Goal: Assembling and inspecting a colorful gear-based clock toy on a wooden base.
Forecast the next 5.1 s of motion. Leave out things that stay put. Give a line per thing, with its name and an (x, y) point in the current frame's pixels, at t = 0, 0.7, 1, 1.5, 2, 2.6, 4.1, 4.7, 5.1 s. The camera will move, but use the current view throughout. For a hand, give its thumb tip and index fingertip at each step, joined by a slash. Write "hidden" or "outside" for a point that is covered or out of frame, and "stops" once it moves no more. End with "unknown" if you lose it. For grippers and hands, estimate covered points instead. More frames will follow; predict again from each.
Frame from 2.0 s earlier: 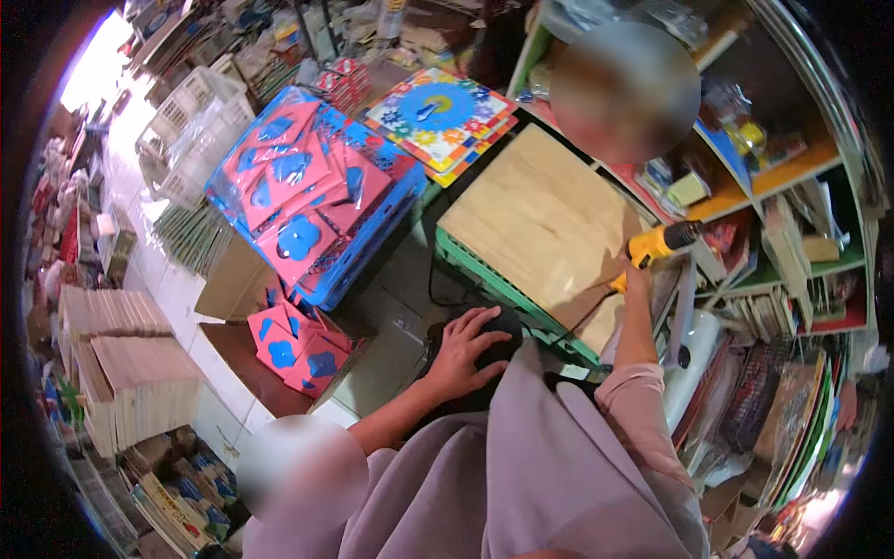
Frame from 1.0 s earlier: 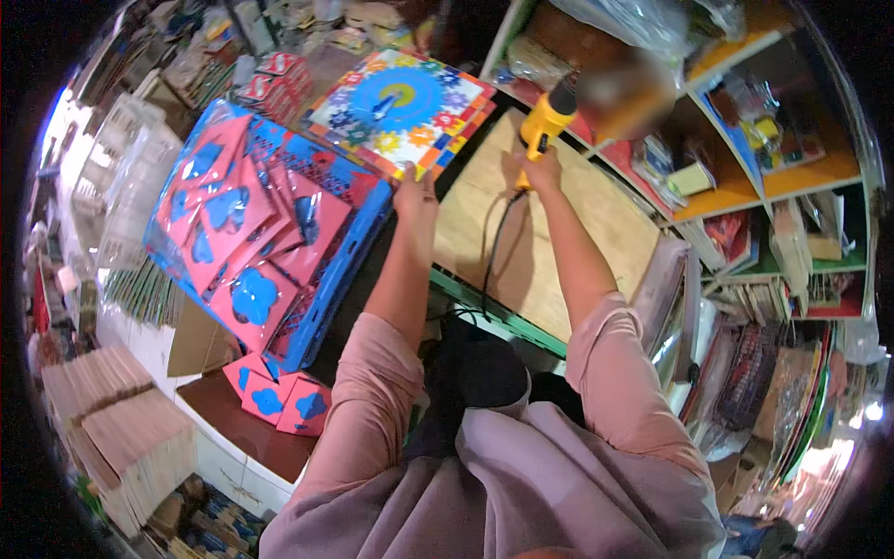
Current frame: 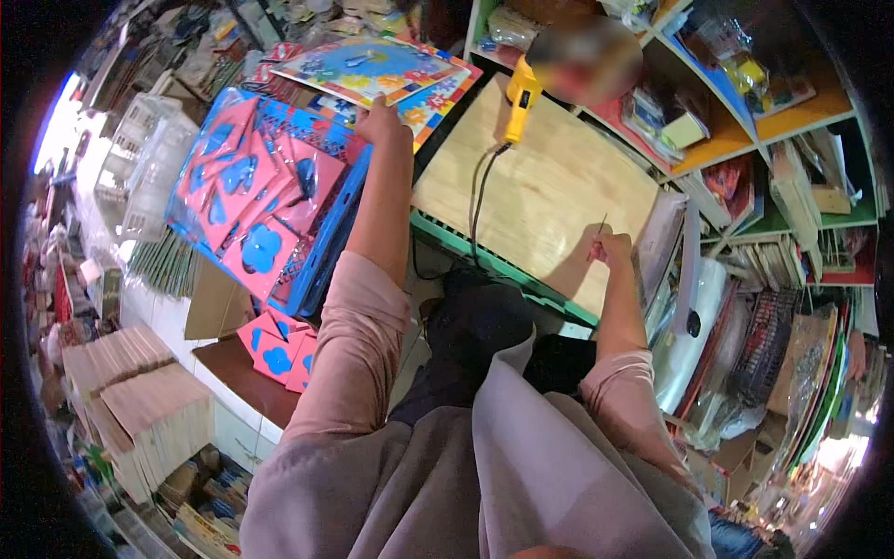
colorful gear clock board: (366, 67) (346, 93) (485, 312) (505, 378) (503, 377) (503, 371) (502, 392) (502, 380) (499, 389)
thin metal cutting tool: (602, 228) (595, 244) (590, 256) (575, 286) (479, 344) (472, 333) (448, 325) (503, 379) (475, 346)
yellow number 2 gear: hidden (441, 44) (571, 353) (543, 420) (539, 421) hidden hidden (543, 418) (544, 419)
orange number 1 gear: hidden (400, 7) (590, 310) (568, 396) hidden hidden (567, 402) stops
red number 12 gear: hidden outside (585, 264) (575, 366) (578, 362) (576, 357) (578, 371) stops
purple number 11 gear: hidden (300, 10) (557, 225) (567, 283) (574, 330) (572, 324) (572, 338) (573, 324) (568, 334)
left hand: (381, 93)/(369, 90) (264, 206)/(268, 181) (330, 247)/(353, 240) (433, 277)/(430, 259) (461, 333)/(408, 272) (454, 318)/(406, 269) (462, 329)/(459, 299) (447, 317)/(440, 311) (431, 327)/(428, 324)
right hand: (596, 225)/(596, 239) (627, 274)/(632, 261) (692, 349)/(704, 327) (565, 281)/(549, 281) (495, 315)/(491, 312) (496, 297)/(497, 296) (482, 297)/(482, 292) (516, 355)/(502, 334) (492, 337)/(480, 328)

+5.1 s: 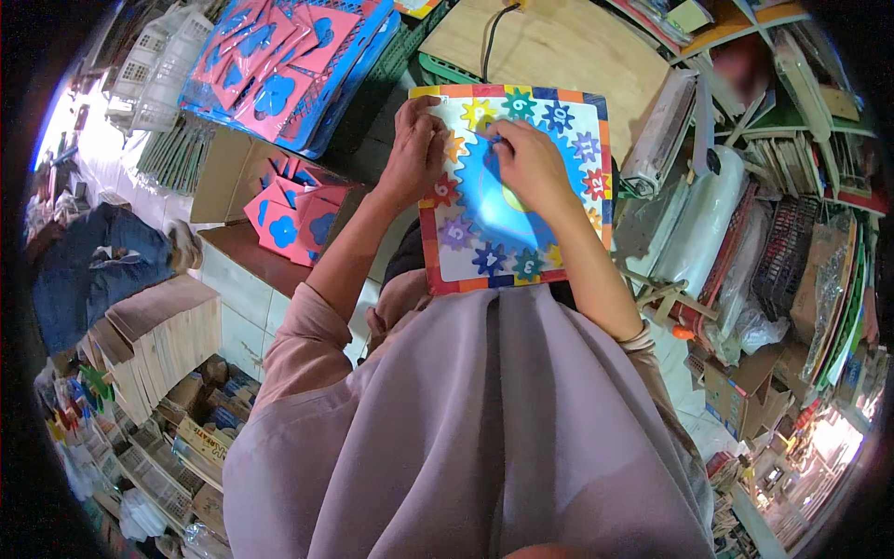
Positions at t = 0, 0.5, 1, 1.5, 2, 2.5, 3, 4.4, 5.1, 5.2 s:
colorful gear clock board: (514, 189) (514, 186) (517, 184) (520, 187) (524, 188) (529, 193) (527, 194) (521, 197) (499, 171) (504, 171)
thin metal cutting tool: (487, 130) (466, 117) (458, 109) (463, 127) (465, 120) (476, 125) (473, 134) hidden hidden hidden
yellow number 2 gear: (564, 252) (566, 249) (567, 247) (565, 256) hidden hidden hidden (560, 268) (557, 229) (567, 227)
orange number 1 gear: (588, 222) (588, 220) (588, 219) (588, 230) (589, 236) (590, 246) (589, 248) (588, 242) (581, 197) (590, 192)
red number 12 gear: (595, 183) (594, 182) (595, 181) (597, 191) (599, 199) (604, 210) (604, 212) (598, 205) (583, 156) (589, 150)
purple number 11 gear: (585, 147) (584, 146) (585, 142) (588, 153) (593, 161) (600, 174) (600, 176) (595, 167) (568, 120) (569, 115)
left hand: (443, 135)/(440, 131) (441, 138)/(436, 135) (446, 140)/(440, 134) (443, 143)/(441, 134) (449, 143)/(448, 135) (439, 104)/(429, 94) (459, 109)/(463, 106) (437, 108)/(429, 95) (403, 91)/(410, 100) (406, 91)/(413, 100)
right hand: (506, 145)/(494, 135) (478, 134)/(471, 108) (472, 119)/(469, 100) (475, 138)/(476, 121) (478, 129)/(488, 117) (488, 138)/(495, 127) (488, 145)/(496, 135) (527, 305)/(523, 297) (699, 317)/(695, 317) (706, 337)/(706, 335)

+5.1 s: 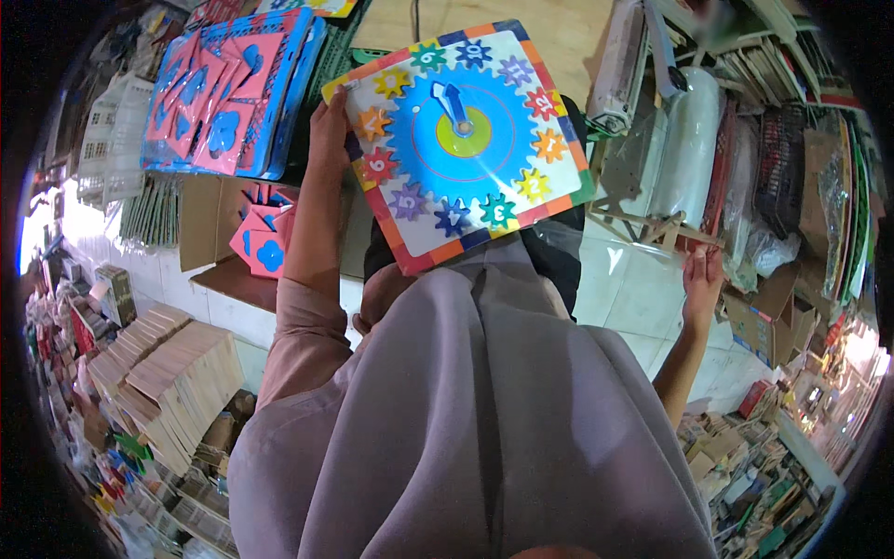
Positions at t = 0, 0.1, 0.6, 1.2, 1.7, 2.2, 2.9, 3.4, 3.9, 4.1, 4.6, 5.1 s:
colorful gear clock board: (458, 140) (464, 139) (471, 151) (472, 150) (473, 152) (471, 151) (470, 149) (463, 145) (458, 144) (459, 142) (473, 149) (469, 151)
thin metal cutting tool: hidden hidden hidden (495, 162) (490, 166) (495, 133) (604, 120) hidden hidden hidden hidden hidden
clear plastic wrap: hidden hidden hidden hidden hidden hidden hidden (564, 155) (582, 194) (592, 196) (586, 241) (572, 243)
yellow number 2 gear: (532, 184) (543, 179) (535, 210) hidden hidden hidden (539, 202) (530, 202) (525, 196) (523, 197) (531, 206) (529, 209)
orange number 1 gear: (549, 145) (558, 139) (556, 173) (561, 174) (561, 174) (560, 169) (559, 164) (550, 160) (542, 156) (541, 156) (550, 163) (549, 166)
red number 12 gear: (541, 103) (546, 96) (558, 132) (558, 134) (558, 133) (556, 131) (555, 121) (548, 122) (534, 113) (534, 113) (545, 118) (544, 119)
purple number 11 gear: (515, 71) (516, 66) (538, 96) (540, 97) (540, 98) (539, 95) (530, 88) (526, 88) (508, 79) (509, 78) (519, 83) (519, 83)
left hand: (341, 89)/(352, 95) (345, 88)/(355, 94) (363, 83)/(373, 86) (373, 83)/(344, 66) (463, 139)/(472, 136) (475, 105)/(481, 89) (440, 99)/(427, 51) (445, 89)/(432, 47) (472, 50)/(439, 53) (474, 45)/(440, 52) (487, 49)/(457, 56) (486, 50)/(455, 58)
right hand: (704, 246)/(700, 246) (716, 266)/(717, 264) (650, 256)/(662, 242) (515, 178)/(520, 177) (509, 185)/(519, 182) (506, 142)/(515, 140) (619, 128)/(620, 125) (544, 168)/(574, 167) (602, 210)/(606, 217) (605, 218)/(607, 226) (607, 250)/(611, 252) (581, 239)/(578, 238)

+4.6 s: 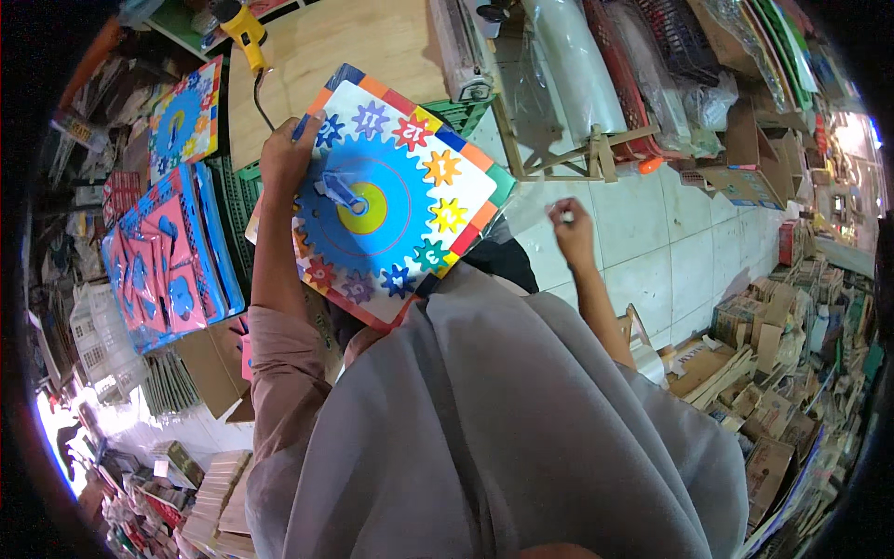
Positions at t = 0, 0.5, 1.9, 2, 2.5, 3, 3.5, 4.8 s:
colorful gear clock board: (369, 200) (364, 204) (417, 204) (412, 201) (405, 204) (401, 200) (412, 190) (412, 203)
clear plastic wrap: (522, 212) (509, 225) (406, 40) (386, 46) (387, 58) (358, 60) (198, 176) (261, 299)
yellow number 2 gear: (448, 215) (446, 219) (496, 251) (491, 239) (481, 227) (479, 227) (477, 241) (483, 249)
orange number 1 gear: (441, 168) (440, 171) (509, 208) (501, 197) (482, 185) (483, 184) (491, 205) (492, 213)
red number 12 gear: (412, 133) (411, 134) (496, 167) (483, 156) (456, 151) (459, 147) (480, 166) (475, 175)
purple number 11 gear: (370, 119) (368, 120) (466, 131) (453, 126) (429, 127) (429, 123) (464, 131) (460, 139)
left hand: (322, 113)/(310, 132) (321, 115)/(308, 136) (411, 100)/(397, 94) (397, 105)/(382, 97) (382, 57)/(369, 53) (336, 44)/(324, 50) (159, 184)/(162, 183) (272, 175)/(274, 190)
right hand: (546, 208)/(552, 208) (512, 215)/(509, 215) outside outside (453, 57)/(468, 22) (445, 105)/(445, 117) (480, 122)/(475, 127) (477, 129)/(470, 134)

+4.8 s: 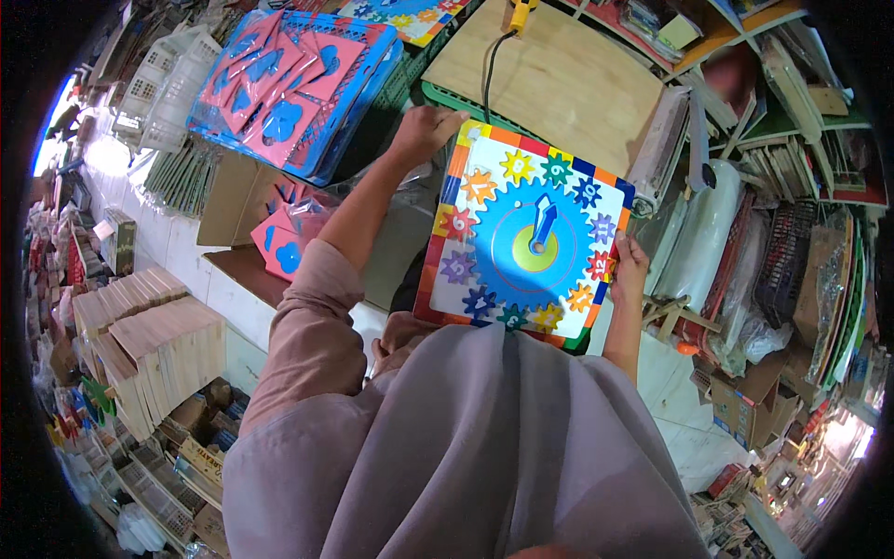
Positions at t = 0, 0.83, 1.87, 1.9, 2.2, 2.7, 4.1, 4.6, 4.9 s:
colorful gear clock board: (527, 238) (559, 221) (573, 212) (573, 212) (545, 211) stops
clear plastic wrap: (349, 196) (270, 215) (618, 369) (587, 355) stops
yellow number 2 gear: (548, 316) (553, 298) (544, 283) (544, 283) (544, 283) (539, 283) (576, 282) (541, 284) (541, 284)
orange number 1 gear: (580, 298) (590, 292) (579, 275) stops
purple number 11 gear: (602, 228) (628, 239) (612, 216) stops
left hand: (466, 119)/(449, 129) (186, 185)/(200, 189) (540, 239)/(560, 213) (519, 244)/(542, 219) (492, 292)/(512, 266) stops
right hand: (622, 233)/(612, 231) (643, 249)/(636, 254) (626, 399)/(645, 387) (619, 405)/(638, 394) (617, 317)/(627, 314) (531, 301)/(550, 286) (562, 303)/(574, 301) (539, 303)/(554, 294) (533, 302)/(549, 292)

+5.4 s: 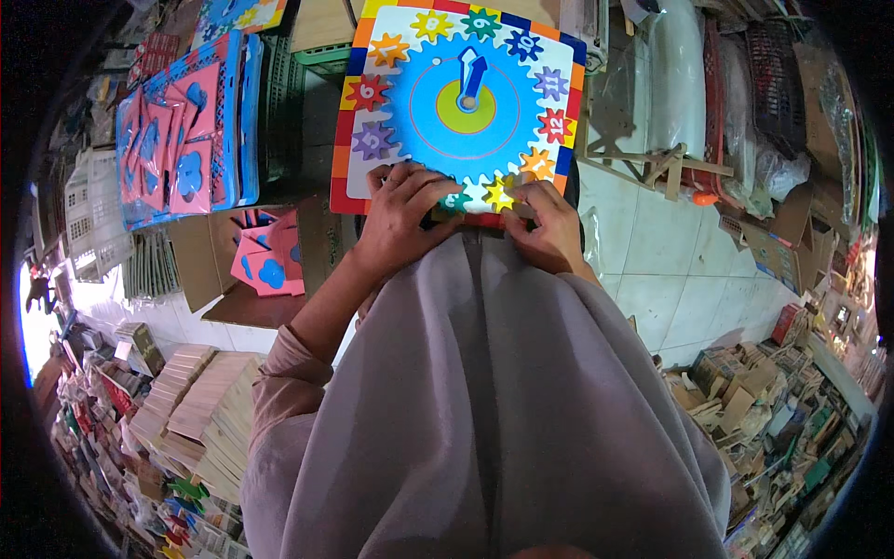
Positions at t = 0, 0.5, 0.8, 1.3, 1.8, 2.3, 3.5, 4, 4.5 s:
colorful gear clock board: (464, 108) (463, 109) (463, 109) (460, 112) (433, 109) (362, 98) (383, 88) stops
yellow number 2 gear: (499, 193) (497, 194) (509, 189) (534, 165) (542, 137) outside outside stops
red number 12 gear: (555, 126) (555, 126) (555, 126) (555, 126) (533, 96) (441, 42) (465, 19) (436, 15) outside
purple number 11 gear: (550, 84) (550, 84) (550, 84) (550, 84) (514, 53) (409, 12) (424, 11) (431, 23) outside
left hand: (453, 219)/(458, 188) (454, 223)/(453, 187) (444, 210)/(436, 168) (345, 123)/(356, 123) (320, 156)/(339, 149) (276, 180)/(291, 168) (307, 157)/(321, 153) stops
right hand: (507, 213)/(515, 194) (505, 216)/(511, 195) (515, 210)/(522, 182) (537, 185)/(547, 148) (540, 161)/(553, 118) (495, 1)/outside (457, 30)/(442, 6) (444, 27)/(422, 11) outside

